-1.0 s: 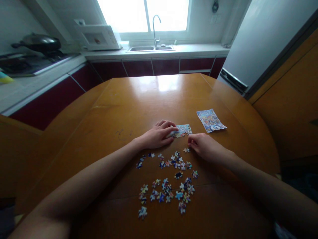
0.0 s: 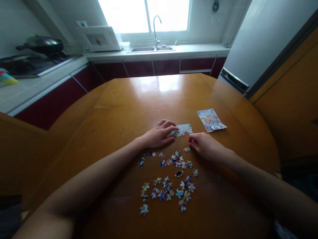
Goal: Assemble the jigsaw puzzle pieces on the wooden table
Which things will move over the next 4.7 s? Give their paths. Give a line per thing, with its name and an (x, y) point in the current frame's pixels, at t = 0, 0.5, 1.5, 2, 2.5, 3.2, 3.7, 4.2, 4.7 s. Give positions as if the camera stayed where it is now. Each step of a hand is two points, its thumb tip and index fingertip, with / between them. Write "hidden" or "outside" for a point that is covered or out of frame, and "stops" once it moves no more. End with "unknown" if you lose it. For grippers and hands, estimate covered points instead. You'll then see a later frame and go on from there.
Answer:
small multicolored jigsaw piece: (191, 188) (191, 188) (191, 188) (190, 187) (187, 165) (182, 140) (180, 140) stops
left hand: (175, 139)/(180, 131) (175, 139)/(180, 131) (175, 139)/(180, 131) (175, 139)/(180, 131) (175, 139)/(180, 131) (182, 146)/(180, 138) (180, 144)/(179, 138) stops
right hand: (190, 144)/(190, 147) (188, 149)/(187, 152) (192, 184)/(193, 188) (191, 186)/(193, 191) (184, 146)/(183, 147) (182, 138)/(183, 136) (181, 139)/(181, 138) (184, 135)/(183, 134) (180, 140)/(181, 139)

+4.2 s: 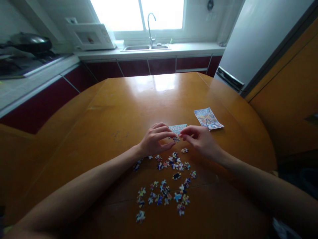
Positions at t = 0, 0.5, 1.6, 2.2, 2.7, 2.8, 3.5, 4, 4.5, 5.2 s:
small multicolored jigsaw piece: (176, 139) (177, 141) (187, 135) (184, 134) (185, 134) (184, 135) (183, 135) (182, 135) (183, 132) (177, 137)
right hand: (181, 136)/(180, 135) (177, 142)/(178, 141) (186, 133)/(184, 133) (184, 135)/(183, 134) (186, 132)/(184, 132) (188, 130)/(186, 130) (184, 136)/(184, 135) (184, 135)/(184, 135) (184, 128)/(183, 131) (178, 136)/(177, 135)

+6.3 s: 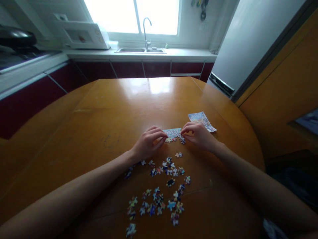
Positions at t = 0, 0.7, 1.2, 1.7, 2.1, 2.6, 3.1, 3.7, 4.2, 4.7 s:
left hand: (167, 139)/(168, 140) (166, 140)/(168, 141) (167, 142)/(172, 141) (169, 147)/(176, 140) stops
right hand: (183, 135)/(181, 136) (180, 139)/(177, 142) (185, 131)/(183, 132) (180, 140)/(179, 136) (178, 142)/(178, 138) (178, 136)/(179, 140) (184, 128)/(185, 133) (183, 129)/(184, 133) (180, 136)/(179, 139) (185, 134)/(180, 135)

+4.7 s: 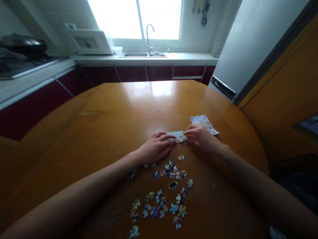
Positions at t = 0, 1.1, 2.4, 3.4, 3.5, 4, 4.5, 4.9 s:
left hand: (171, 150)/(179, 143) (178, 142)/(183, 138) (177, 143)/(184, 138) (180, 145)/(182, 143) (180, 145)/(182, 143) (174, 132)/(177, 133) (167, 135)/(171, 134) (180, 147)/(187, 139)
right hand: (187, 136)/(183, 137) (186, 140)/(185, 140) (185, 137)/(186, 138) (184, 138)/(185, 138) (185, 137)/(185, 138) (185, 137)/(186, 139) (188, 135)/(186, 137) (189, 144)/(188, 146)

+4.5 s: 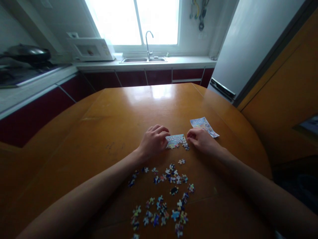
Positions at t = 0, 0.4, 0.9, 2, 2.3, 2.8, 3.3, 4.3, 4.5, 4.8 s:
left hand: (167, 139)/(172, 138) (180, 151)/(188, 143) (180, 152)/(187, 143) (179, 148)/(185, 142) stops
right hand: (188, 139)/(186, 140) (190, 147)/(189, 149) (186, 149)/(189, 150) (189, 143)/(186, 145) (187, 143)/(184, 146) (188, 145)/(185, 146) (189, 146)/(185, 146) (190, 142)/(187, 145) (186, 149)/(191, 149) (186, 149)/(192, 149)

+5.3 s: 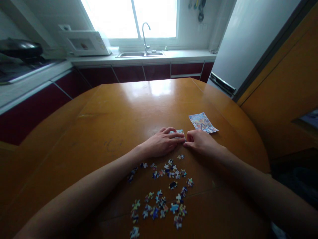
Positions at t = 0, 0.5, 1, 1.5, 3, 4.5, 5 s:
small multicolored jigsaw piece: hidden hidden hidden hidden (157, 153) (159, 161) (159, 161)
left hand: (177, 146)/(185, 141) (172, 137)/(180, 133) (165, 128)/(170, 127) (164, 128)/(170, 127) (157, 151)/(158, 153) stops
right hand: (184, 144)/(190, 144) (187, 138)/(188, 141) (186, 138)/(184, 137) (186, 137)/(185, 139) (186, 134)/(186, 138) (172, 159)/(171, 161) (163, 174)/(162, 175)

